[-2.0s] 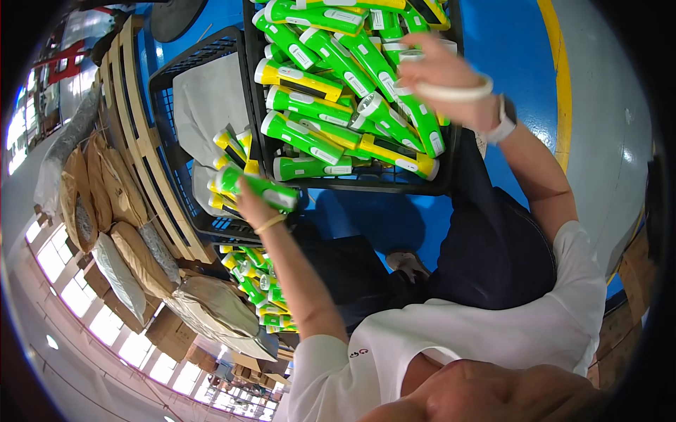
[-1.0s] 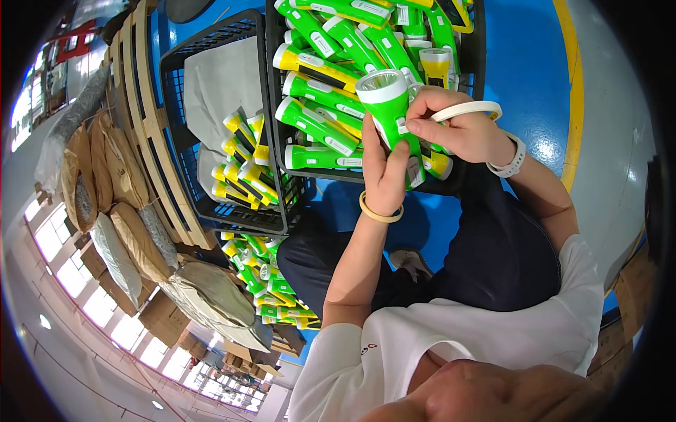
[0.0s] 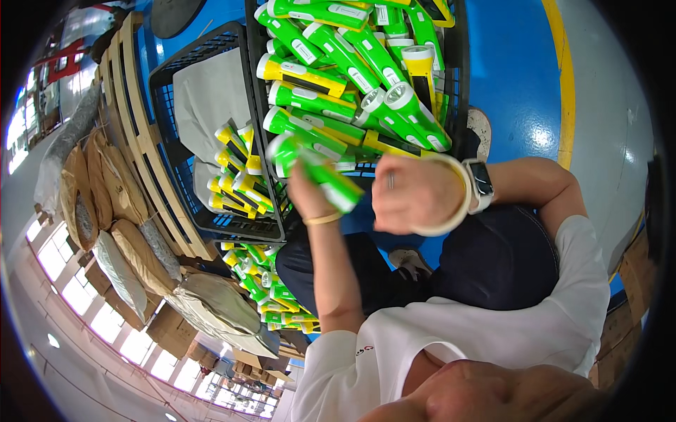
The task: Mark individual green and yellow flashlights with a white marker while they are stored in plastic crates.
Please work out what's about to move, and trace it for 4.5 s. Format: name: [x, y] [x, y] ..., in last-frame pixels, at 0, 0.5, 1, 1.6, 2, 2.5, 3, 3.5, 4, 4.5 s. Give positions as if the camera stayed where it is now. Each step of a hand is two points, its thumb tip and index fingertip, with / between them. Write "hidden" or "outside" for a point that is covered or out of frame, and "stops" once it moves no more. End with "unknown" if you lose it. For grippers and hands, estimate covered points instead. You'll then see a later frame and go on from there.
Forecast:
white tape roll: [444, 195] [434, 90] [441, 110] [439, 110] [428, 167] [424, 116] [443, 88] [425, 121] [434, 121] [416, 169]
green and yellow flashlight: [316, 173] [240, 224] [240, 224] [240, 224] [240, 224] [240, 224] hidden hidden hidden hidden
green and yellow flashlight: [418, 116] [393, 155] [375, 150] [353, 159] [297, 175] [241, 216] [241, 216] [241, 216] [241, 216] hidden
green and yellow flashlight: [391, 118] [391, 118] [391, 118] [391, 118] [391, 118] [376, 121] [396, 114] [365, 156] [361, 154] [240, 206]
left hand: [294, 161]/[305, 153] [369, 180]/[334, 142] [384, 159]/[366, 121] [351, 144]/[369, 134] [274, 161]/[288, 155] [377, 172]/[338, 139] [407, 111]/[383, 98] [333, 162]/[355, 123] [361, 143]/[358, 128] [230, 182]/[225, 190]
right hand: [386, 218]/[393, 217] [392, 134]/[401, 124] [398, 145]/[401, 143] [385, 129]/[392, 127] [373, 179]/[373, 173] [380, 135]/[383, 130] [409, 74]/[405, 85] [383, 151]/[388, 150] [385, 141]/[391, 136] [399, 176]/[400, 169]

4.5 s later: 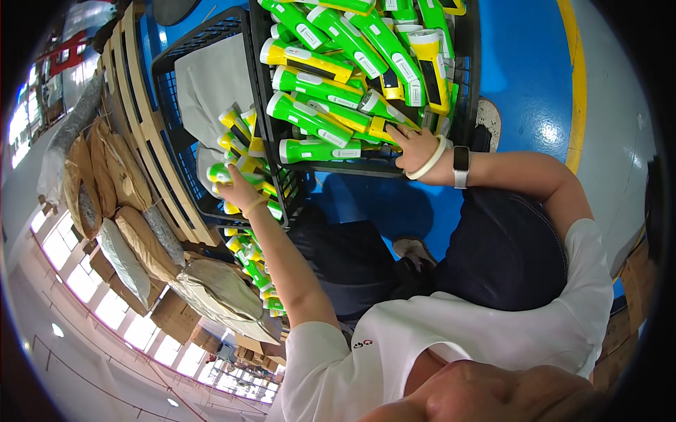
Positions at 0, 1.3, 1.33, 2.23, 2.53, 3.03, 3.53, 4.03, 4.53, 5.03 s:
white tape roll: [427, 158] [438, 118] [439, 117] [428, 54] [455, 80] [438, 91] [446, 175] [455, 74] [461, 101] [454, 110]
green and yellow flashlight: [391, 113] [358, 120] [360, 120] [240, 133] [240, 133] [240, 133] [240, 133] hidden hidden hidden
green and yellow flashlight: [392, 55] [392, 55] [392, 55] [373, 77] [365, 112] [359, 121] [333, 136] [243, 126] stops
green and yellow flashlight: [431, 70] [431, 70] [431, 70] [431, 70] [431, 70] [431, 70] [431, 70] [411, 99] [388, 134] [380, 127]
left hand: [233, 163]/[228, 171] [357, 141]/[363, 121] [361, 141]/[367, 122] [389, 119]/[357, 84] [397, 127]/[379, 95] [362, 121]/[360, 101] [312, 132]/[323, 128] [384, 145]/[342, 116] [377, 133]/[388, 102] [375, 128]/[374, 104]
right hand: [408, 164]/[410, 157] [388, 132]/[401, 125] [389, 134]/[399, 128] [379, 79]/[384, 79] [400, 99]/[402, 96] [382, 120]/[401, 110] [394, 174]/[399, 171] [407, 83]/[412, 78] [406, 116]/[407, 122] [395, 128]/[403, 126]

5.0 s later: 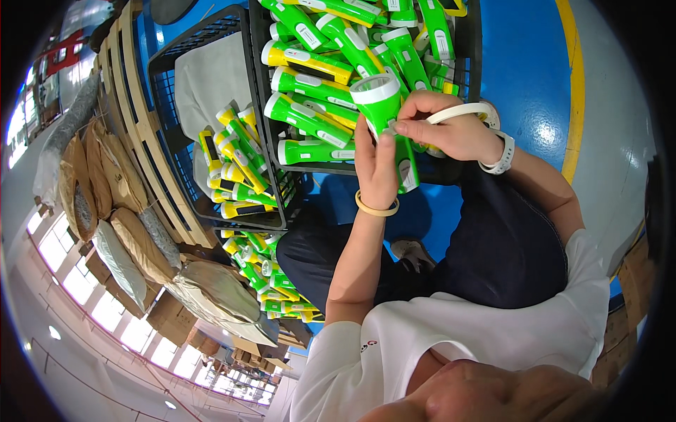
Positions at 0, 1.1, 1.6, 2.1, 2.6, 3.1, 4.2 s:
white tape roll: [461, 114] [414, 80] [459, 102] [454, 106] [419, 149] [393, 126] [435, 111]
green and yellow flashlight: [386, 132] [225, 172] hidden hidden hidden hidden hidden
green and yellow flashlight: [352, 46] [354, 63] [381, 127] [381, 135] [296, 165] [242, 133] [242, 133]
green and yellow flashlight: [307, 62] [307, 62] [307, 62] [307, 62] [307, 62] [305, 89] [366, 141]
left hand: [379, 132]/[377, 107] [315, 123]/[306, 114] [408, 136]/[360, 95] [373, 128]/[375, 111] [271, 155]/[288, 150] [319, 93]/[311, 85] [356, 132]/[365, 118]
right hand: [400, 132]/[408, 131] [377, 112]/[383, 111] [410, 128]/[409, 126] [402, 128]/[409, 106] [368, 167]/[374, 162] [356, 139]/[362, 133] [389, 130]/[395, 117]

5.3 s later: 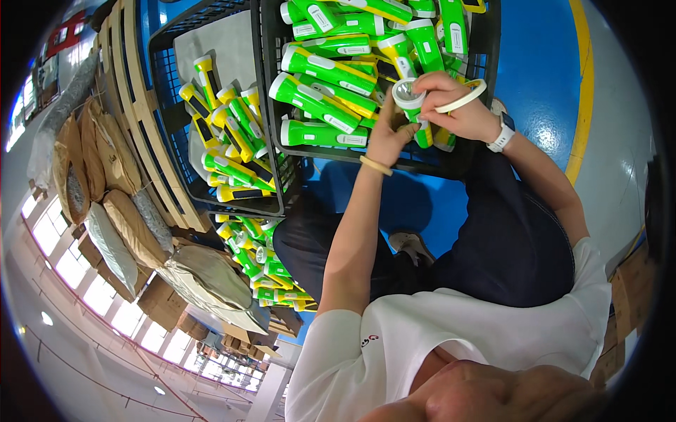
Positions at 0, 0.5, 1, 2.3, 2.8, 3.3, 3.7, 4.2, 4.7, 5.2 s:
white tape roll: [461, 96] [470, 89] [475, 89] [485, 95] [468, 116] [465, 145] [446, 49] [483, 70] [467, 96] [475, 96]
green and yellow flashlight: [414, 111] [410, 119] [410, 125] hidden hidden hidden hidden hidden hidden hidden
green and yellow flashlight: [399, 57] [399, 57] [399, 57] [421, 113] [412, 127] [342, 134] [244, 148] stops
green and yellow flashlight: [427, 47] [427, 47] [427, 47] [427, 47] [427, 47] [427, 47] [445, 74] [434, 105] [415, 117] [415, 121]
left hand: [421, 127]/[401, 92] [443, 137]/[395, 85] [406, 114]/[408, 97] [426, 113]/[416, 85] [402, 123]/[391, 101] [322, 123]/[323, 122] [305, 128]/[294, 117] [427, 94]/[426, 86] [372, 106]/[403, 83] [414, 109]/[413, 101]
right hand: [427, 117]/[432, 115] [436, 112]/[438, 111] [432, 110]/[420, 87] [450, 87]/[444, 94] [419, 121]/[434, 113] [407, 156]/[415, 150] [422, 55]/[427, 50] [451, 60]/[450, 70] [424, 119]/[428, 118] [432, 108]/[435, 100]

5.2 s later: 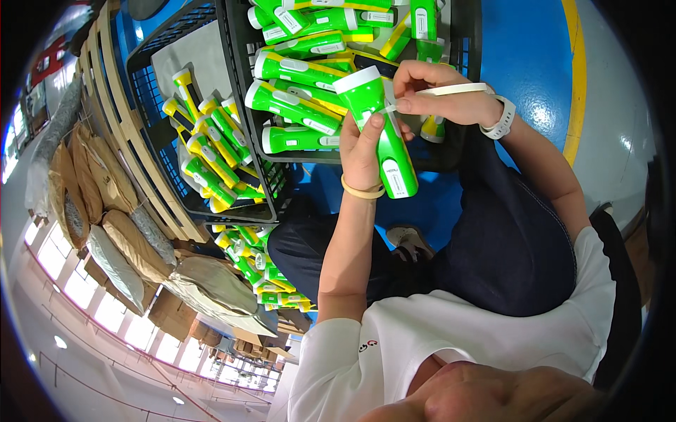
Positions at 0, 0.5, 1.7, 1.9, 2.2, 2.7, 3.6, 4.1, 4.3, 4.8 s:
white tape roll: [452, 91] [427, 49] [473, 66] [485, 43] [477, 53] [485, 89] [477, 90] [485, 155] [470, 45] [465, 179]
green and yellow flashlight: [378, 132] [211, 180] hidden hidden hidden hidden hidden hidden hidden hidden
green and yellow flashlight: hidden hidden [383, 64] [425, 112] [399, 137] [402, 123] [398, 121] [348, 132] [226, 177] [210, 107]
green and yellow flashlight: hidden hidden [426, 10] [426, 10] [426, 10] [426, 10] [426, 10] [426, 10] outside [395, 100]
left hand: [380, 114]/[382, 104] [187, 181]/[199, 178] [397, 97]/[396, 73] [435, 160]/[428, 114] [403, 135]/[405, 112] [392, 128]/[394, 94] [395, 123]/[380, 94] [338, 112]/[338, 109] [201, 171]/[217, 166] [403, 96]/[399, 81]
right hand: [401, 110]/[406, 100] [384, 53]/[393, 49] [444, 124]/[449, 116] [440, 77]/[448, 76] [425, 65]/[423, 71] [429, 115]/[435, 118] [416, 123]/[429, 108] [416, 192]/[423, 182] [430, 50]/[433, 48] [425, 212]/[430, 202]

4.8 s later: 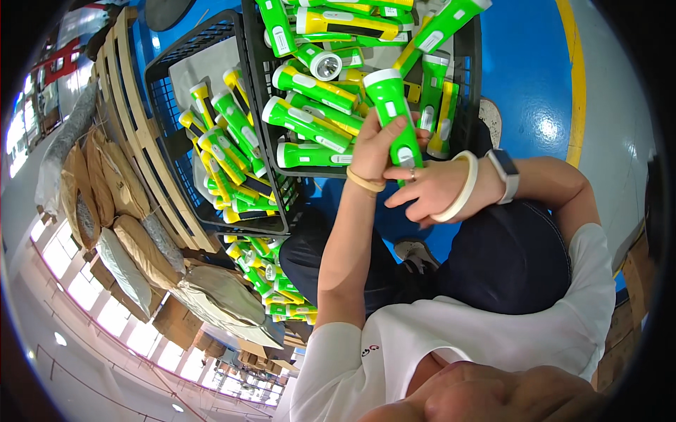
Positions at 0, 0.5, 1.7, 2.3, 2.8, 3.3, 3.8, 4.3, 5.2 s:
white tape roll: [455, 187] [455, 118] [445, 76] [469, 114] [457, 101] [454, 53] [461, 92] [469, 102] [458, 102]
green and yellow flashlight: [395, 121] [385, 141] [237, 108] hidden hidden hidden hidden hidden hidden
green and yellow flashlight: hidden [403, 70] [393, 104] [394, 138] [390, 136] [242, 175] [217, 98] hidden hidden
green and yellow flashlight: [431, 93] [431, 93] [431, 93] [431, 93] [431, 93] [431, 93] [412, 109] [402, 117] [385, 115]
left hand: [401, 118]/[399, 105] [355, 161]/[381, 104] [372, 129]/[345, 104] [364, 141]/[383, 104] [385, 126]/[387, 117] [219, 179]/[224, 176] [426, 119]/[411, 96] [390, 122]/[379, 90] [402, 141]/[353, 101]
right hand: [422, 217]/[426, 208] [400, 136]/[407, 138] [405, 85]/[412, 81] [412, 130]/[418, 125] [407, 121]/[418, 113] [433, 77]/[432, 68] [425, 105]/[428, 99] [419, 119]/[423, 121] [403, 105]/[413, 111]

